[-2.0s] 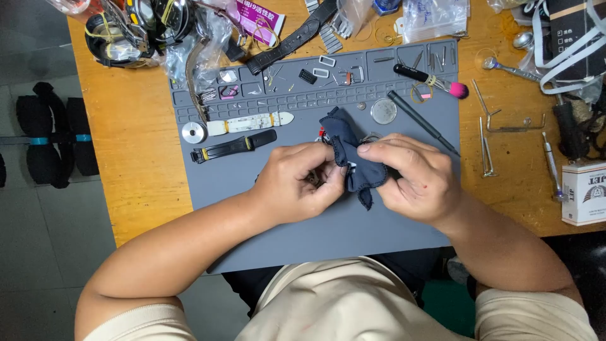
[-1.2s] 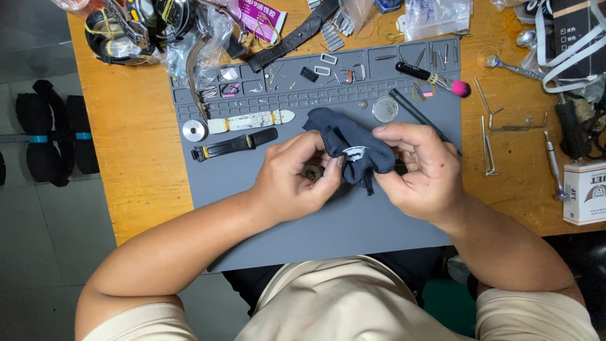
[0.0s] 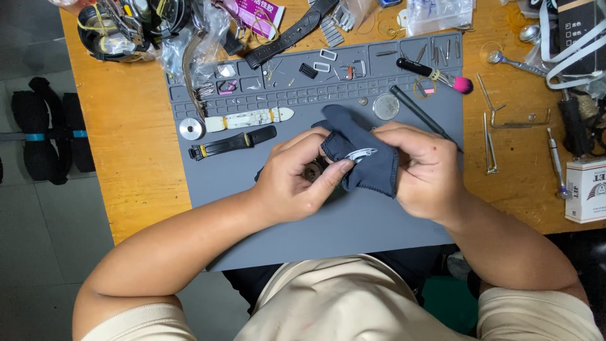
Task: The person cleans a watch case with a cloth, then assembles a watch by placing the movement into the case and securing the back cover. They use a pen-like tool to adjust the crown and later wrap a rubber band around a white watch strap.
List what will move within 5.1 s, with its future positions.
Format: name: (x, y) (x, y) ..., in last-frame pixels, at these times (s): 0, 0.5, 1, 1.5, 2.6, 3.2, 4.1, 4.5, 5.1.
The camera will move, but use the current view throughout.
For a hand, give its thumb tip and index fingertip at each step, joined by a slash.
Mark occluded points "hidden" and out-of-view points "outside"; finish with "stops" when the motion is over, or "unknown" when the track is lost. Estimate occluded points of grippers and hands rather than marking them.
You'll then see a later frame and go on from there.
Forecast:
dark blue cleaning cloth: (363, 154) (373, 160) (362, 168) (358, 154) (362, 172) (368, 170) (361, 158) (368, 179) (389, 170)
white plastic movement ring: (360, 154) (366, 156) (358, 162) (357, 165) (360, 171) (356, 163) (358, 168) (359, 170) (366, 165)
left hand: (345, 157)/(339, 165) (342, 160)/(348, 152) (348, 165)/(341, 166) (351, 164)/(349, 162) (356, 174)/(353, 174) (352, 167)/(350, 165) (350, 172)/(349, 171) (348, 172)/(352, 165) (348, 172)/(350, 151)
right hand: (357, 155)/(364, 148) (367, 149)/(382, 158) (358, 159)/(370, 174) (366, 151)/(372, 165) (354, 170)/(372, 187) (364, 164)/(374, 172) (362, 176)/(358, 168) (384, 155)/(372, 162) (389, 165)/(372, 154)

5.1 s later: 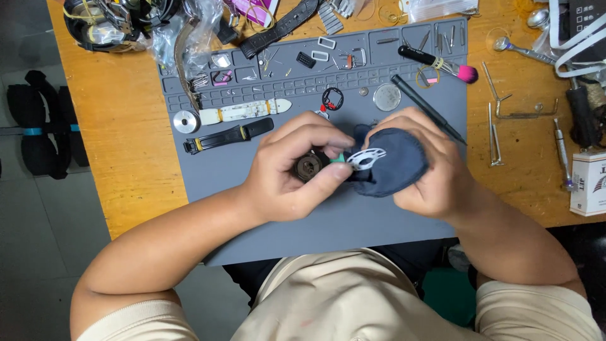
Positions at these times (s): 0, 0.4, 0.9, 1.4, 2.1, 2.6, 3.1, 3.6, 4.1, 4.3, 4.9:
dark blue cleaning cloth: (390, 163) (420, 150) (444, 115) (472, 73) (488, 83) (499, 91) stops
white plastic movement ring: (365, 158) (349, 141) (336, 111) (320, 138) (340, 151) (334, 161) (329, 163) (323, 160) (323, 160) (324, 162) (331, 170)
silver watch case with movement: (309, 167) (309, 167) (309, 167) (306, 166) (303, 165) (306, 161) (314, 158) (319, 156) (322, 159) (323, 160) (330, 169)
left hand: (347, 166)/(349, 144) (330, 143)/(335, 142) (320, 120)/(318, 121) (308, 146)/(304, 151) (303, 188)/(294, 143) (310, 177)/(303, 144) (319, 180)/(313, 133) (313, 180)/(314, 134) (310, 173)/(317, 138) (312, 173)/(319, 142) (321, 187)/(328, 151)
right hand: (390, 158)/(372, 146) (417, 145)/(428, 128) unknown

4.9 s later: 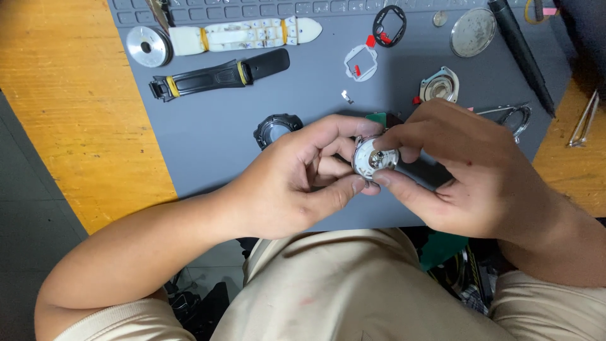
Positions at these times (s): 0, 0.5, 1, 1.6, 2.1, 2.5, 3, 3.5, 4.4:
dark blue cleaning cloth: (587, 40) (587, 40) (587, 40) (587, 40) (587, 40) (587, 40) (587, 40) outside (409, 101)
white plastic movement ring: (376, 158) (372, 164) (371, 164) (341, 130) (345, 129) (335, 128) (341, 144) (349, 168) hidden
round metal case back: (472, 31) (472, 31) (472, 31) (472, 31) (471, 35) (486, 38) (450, 104) (379, 58) hidden
silver watch case with movement: (376, 158) (372, 164) (372, 167) (340, 130) (345, 131) (336, 131) (347, 167) (347, 167) hidden
left hand: (362, 186)/(380, 133) (361, 179)/(377, 139) (362, 180)/(380, 153) (336, 147)/(335, 118) (332, 145)/(336, 119) (329, 140)/(335, 106) (396, 187)/(413, 123) (368, 70)/(374, 57) (436, 214)/(464, 185)
right hand: (378, 169)/(383, 147) (372, 182)/(392, 154) (380, 167)/(389, 152) (577, 31)/(585, 2) (480, 57)/(483, 6) (506, 35)/(520, 27) (471, 109)/(486, 104) (583, 19)/outside (462, 153)/(485, 145)

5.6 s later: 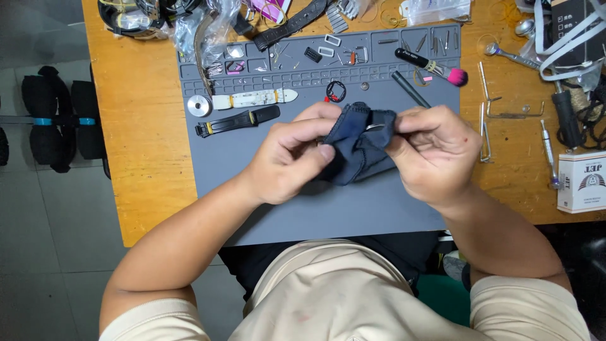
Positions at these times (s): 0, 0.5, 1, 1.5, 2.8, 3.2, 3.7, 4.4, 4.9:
dark blue cleaning cloth: (360, 145) (353, 134) (343, 144) (342, 146) (370, 112) (378, 114) (374, 121) (377, 137) (353, 162)
round metal case back: (375, 127) (362, 122) (351, 129) hidden (340, 131) (340, 135) (340, 130) (327, 125) (345, 148)
left hand: (331, 152)/(353, 129) (318, 136)/(340, 128) (342, 139)/(326, 119) (338, 134)/(339, 121) (324, 134)/(320, 136) (335, 141)/(329, 137) (320, 127)/(326, 131) (331, 130)/(332, 129) (335, 150)/(349, 140)
right hand: (381, 141)/(400, 125) (389, 124)/(393, 113) (373, 140)/(377, 130) (361, 148)/(365, 134) (406, 149)/(416, 82) (374, 138)/(388, 125) (408, 135)/(399, 127) (427, 157)/(442, 61) (367, 154)/(368, 133)

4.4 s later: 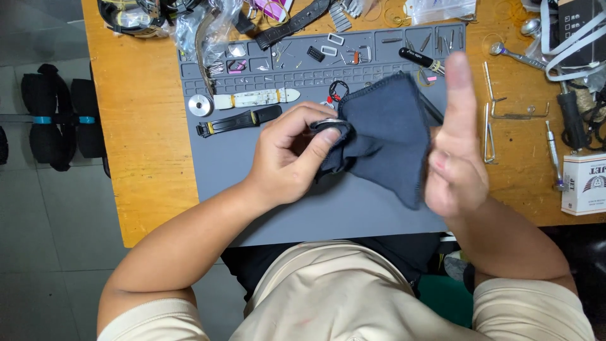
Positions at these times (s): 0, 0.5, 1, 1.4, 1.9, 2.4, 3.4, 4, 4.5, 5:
dark blue cleaning cloth: (381, 137) (355, 162) (362, 149) (362, 152) (379, 141) (350, 140) (358, 138) (352, 144) (357, 149) (357, 151)
round metal case back: (329, 126) (348, 149) (358, 124) (365, 124) (387, 109) (372, 138) (376, 127) (353, 143) (363, 155) (362, 153)
left hand: (333, 131)/(334, 130) (338, 151)/(352, 140) (339, 142)/(338, 114) (339, 138)/(340, 139) (345, 143)/(346, 134) (306, 103)/(318, 101) (337, 144)/(328, 114) (343, 144)/(340, 158) (342, 155)/(341, 170) (347, 151)/(340, 162)
right hand: (430, 159)/(446, 61) (370, 154)/(371, 134) (381, 137)/(387, 123) (386, 134)/(391, 120) (397, 121)/(403, 104) (384, 138)/(384, 125) (391, 125)/(390, 115) (372, 136)/(374, 144) (376, 143)/(373, 162) (362, 160)/(380, 169)

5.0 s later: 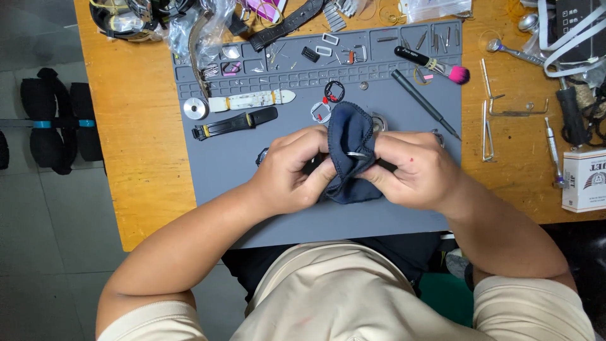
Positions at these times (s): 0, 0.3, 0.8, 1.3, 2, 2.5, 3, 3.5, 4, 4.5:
dark blue cleaning cloth: (350, 153) (350, 149) (351, 154) (350, 156) (363, 147) (394, 147) (427, 119) (469, 83) stops
white plastic movement ring: hidden hidden hidden hidden (306, 146) (306, 146) (305, 145) (304, 144) (303, 144) (333, 127)
round metal case back: (356, 154) (350, 153) (352, 153) (354, 153) (388, 168) (359, 175) (337, 125) (347, 138) (354, 123) (350, 133)
silver watch case with movement: hidden hidden hidden hidden (304, 141) (304, 141) (304, 141) (304, 141) (304, 145) (338, 130)
left hand: (340, 153)/(334, 164) (336, 154)/(332, 165) (338, 149)/(338, 161) (338, 153)/(339, 159) (304, 189)/(305, 159) (327, 179)/(351, 171) (325, 126)/(330, 109) (327, 144)/(333, 109) (301, 163)/(293, 133) (340, 155)/(347, 108)
right hand: (355, 163)/(375, 170) (362, 141)/(361, 149) (367, 144)/(360, 151) (364, 149)/(362, 145) (389, 140)/(397, 141) (423, 168)/(434, 154) unknown

